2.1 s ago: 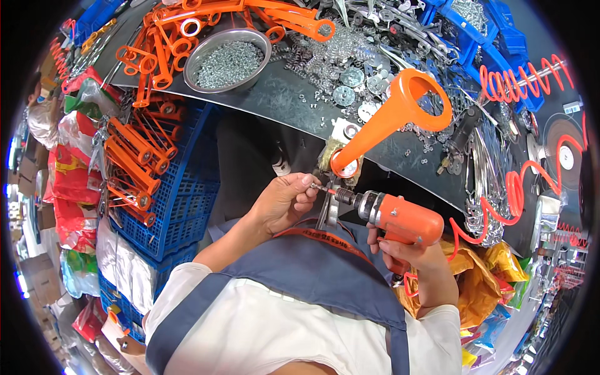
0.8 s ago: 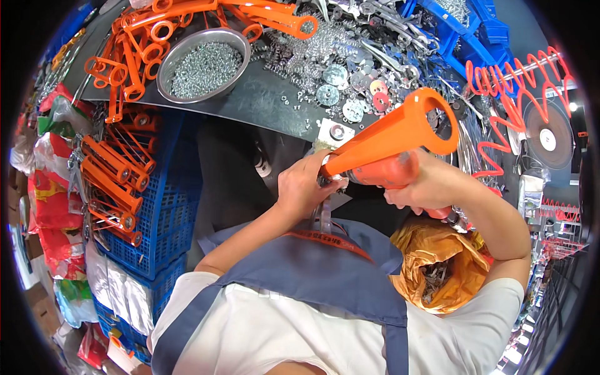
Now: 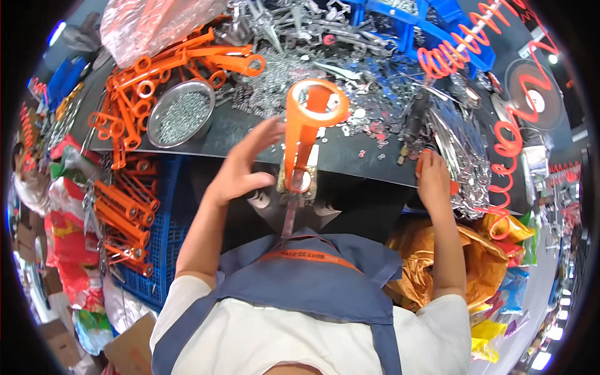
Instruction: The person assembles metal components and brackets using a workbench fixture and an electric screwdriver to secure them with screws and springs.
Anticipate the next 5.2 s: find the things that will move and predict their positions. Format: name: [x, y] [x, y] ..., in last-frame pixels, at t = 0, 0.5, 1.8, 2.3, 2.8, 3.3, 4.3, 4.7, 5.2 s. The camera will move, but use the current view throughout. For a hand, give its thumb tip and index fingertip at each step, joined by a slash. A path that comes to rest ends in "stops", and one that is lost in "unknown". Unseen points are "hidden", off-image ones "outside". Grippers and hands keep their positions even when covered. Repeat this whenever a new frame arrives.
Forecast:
orange caulking gun frame: [305, 131] [315, 130] [314, 160] [297, 129] [298, 131] [284, 132] [291, 130] [294, 132] [290, 135]
black pneumatic driver: [414, 117] [414, 117] [414, 117] [414, 117] [420, 108] [426, 125] [382, 118] [461, 44] outside
left hand: [278, 179]/[277, 114] [316, 161]/[310, 154] [317, 187]/[315, 165] [315, 172]/[309, 163] stops
right hand: [420, 170]/[422, 156] [293, 200]/[286, 212] [299, 152]/[305, 143] [319, 138]/[318, 122] [410, 116]/[421, 110] [409, 119]/[419, 103] [360, 120]/[369, 108] [437, 20]/[437, 13] [260, 48]/[280, 18]

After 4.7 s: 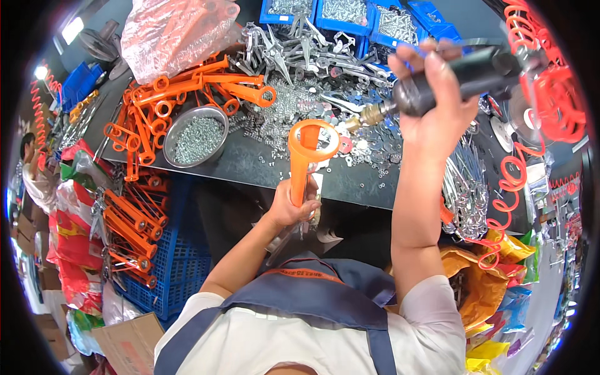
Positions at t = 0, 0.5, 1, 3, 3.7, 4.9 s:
orange caulking gun frame: [302, 161] [297, 164] [291, 163] [132, 248] hidden hidden
black pneumatic driver: [450, 81] [330, 35] [301, 30] [417, 151] stops
metal caulking gun handle: hidden hidden hidden [348, 105] [366, 96] [276, 215]
left hand: [320, 205]/[316, 188] [318, 201]/[314, 187] [316, 199]/[312, 183] [113, 252]/[110, 236] [194, 203]/[185, 180] [276, 213]/[272, 189]
right hand: [429, 61]/[430, 53] [278, 87]/[295, 61] [271, 80]/[290, 50] [359, 116]/[361, 108] [383, 118]/[382, 111] [310, 184]/[310, 177]

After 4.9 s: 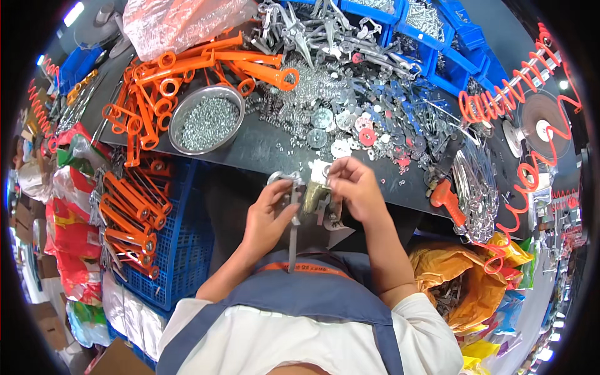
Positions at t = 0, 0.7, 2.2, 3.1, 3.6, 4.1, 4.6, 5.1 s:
metal caulking gun handle: [294, 211] [307, 211] [280, 213] [293, 225] [280, 217] [264, 219] [275, 222] [302, 219]
small flat metal plate: hidden hidden hidden [294, 200] [370, 184] [373, 177] stops
left hand: [295, 209]/[291, 183] [311, 206]/[303, 189] [277, 189]/[280, 180] [299, 198]/[296, 191] [283, 182]/[286, 184] [266, 191]/[267, 190] [278, 198]/[278, 189] [305, 205]/[302, 189]
right hand: [332, 179]/[333, 171] [316, 202]/[323, 189] [353, 141]/[354, 142] [307, 217]/[303, 210] [367, 187]/[371, 187] [380, 169]/[382, 163] [337, 153]/[337, 150] [318, 200]/[314, 197]

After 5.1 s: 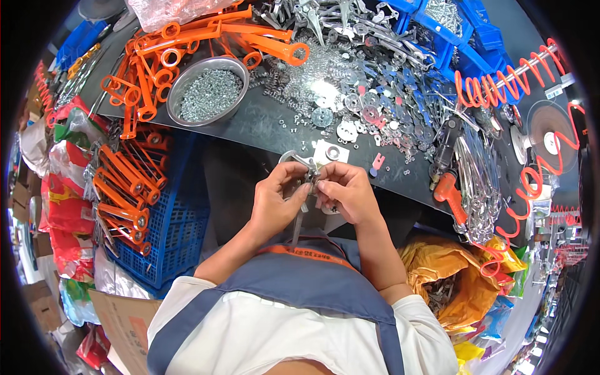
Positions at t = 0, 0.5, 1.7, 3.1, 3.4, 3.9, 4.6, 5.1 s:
metal caulking gun handle: [302, 202] [287, 196] [295, 209] [266, 194] [300, 179] [256, 159] [306, 194] [305, 208]
hooked metal rod: hidden hidden hidden [445, 214] [430, 174] [338, 186] [346, 237] [350, 237]
left hand: [306, 186]/[304, 169] [284, 177]/[285, 165] [297, 184]/[296, 177] [273, 176]/[280, 152] [305, 168]/[307, 131] [269, 175]/[257, 133] [278, 216]/[291, 182] [314, 235]/[332, 200]
right hand: [320, 183]/[317, 179] [352, 179]/[355, 164] [317, 205]/[315, 193] [438, 213]/[437, 211] [422, 211]/[420, 198] [380, 215]/[358, 197] [325, 198]/[331, 195] [360, 179]/[350, 179]

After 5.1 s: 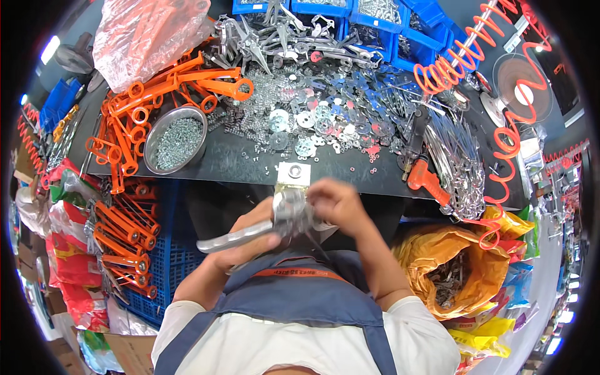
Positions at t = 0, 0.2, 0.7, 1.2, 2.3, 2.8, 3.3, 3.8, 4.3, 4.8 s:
metal caulking gun handle: [267, 225] [259, 216] [265, 219] [292, 213] [293, 221] [289, 219] [293, 221] [301, 224] [273, 235] [290, 237]
hooked metal rod: [316, 244] [312, 241] [317, 245] [330, 240] [325, 243] [324, 237] [325, 244] [327, 242] hidden hidden
small coil spring: hidden hidden hidden hidden hidden [327, 162] [311, 193] hidden hidden hidden
left hand: [278, 247]/[293, 213] [275, 221]/[287, 197] [292, 218]/[300, 197] [314, 216]/[315, 203] [312, 224]/[312, 220] [310, 219]/[311, 217] [313, 224]/[312, 218] [316, 222]/[306, 177] [284, 216]/[292, 198] [308, 220]/[303, 199]
right hand: [322, 188]/[317, 191] [339, 146]/[344, 145] [351, 165]/[347, 161] [330, 204]/[329, 198] [342, 181]/[336, 175] [328, 162]/[327, 138] [316, 196]/[310, 176] [324, 202]/[322, 193] [331, 203]/[327, 198] [316, 138]/[315, 137]

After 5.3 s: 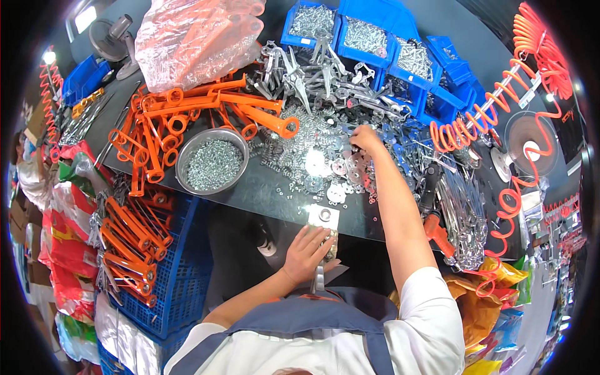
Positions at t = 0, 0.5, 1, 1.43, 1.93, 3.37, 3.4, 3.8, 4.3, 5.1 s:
orange caulking gun frame: [270, 121] [270, 121] [270, 121] [270, 121] [270, 121] [372, 150] [374, 154] [340, 189] [315, 200] [321, 195]
dark metal disc: hidden [369, 149] [323, 239] [323, 243] [321, 240] hidden hidden hidden hidden hidden
shiny metal disc: hidden hidden [359, 180] [359, 180] [359, 180] [359, 180] [359, 180] [359, 180] [359, 180] [327, 241]
left hand: [335, 259]/[331, 240] [336, 256]/[332, 237] [305, 259]/[312, 239] [312, 252]/[318, 242] [304, 252]/[313, 242] [323, 249]/[327, 247] [322, 251]/[328, 249] [324, 256]/[313, 219] [327, 254]/[321, 226] [325, 255]/[319, 224]
right hand: [353, 143]/[352, 140] [369, 147]/[371, 146] [339, 246]/[339, 241] [336, 258]/[335, 249] [331, 262]/[328, 250] [363, 161]/[346, 157] [367, 163]/[349, 160] [335, 196]/[326, 198] [357, 198]/[357, 188] [336, 237]/[333, 246]

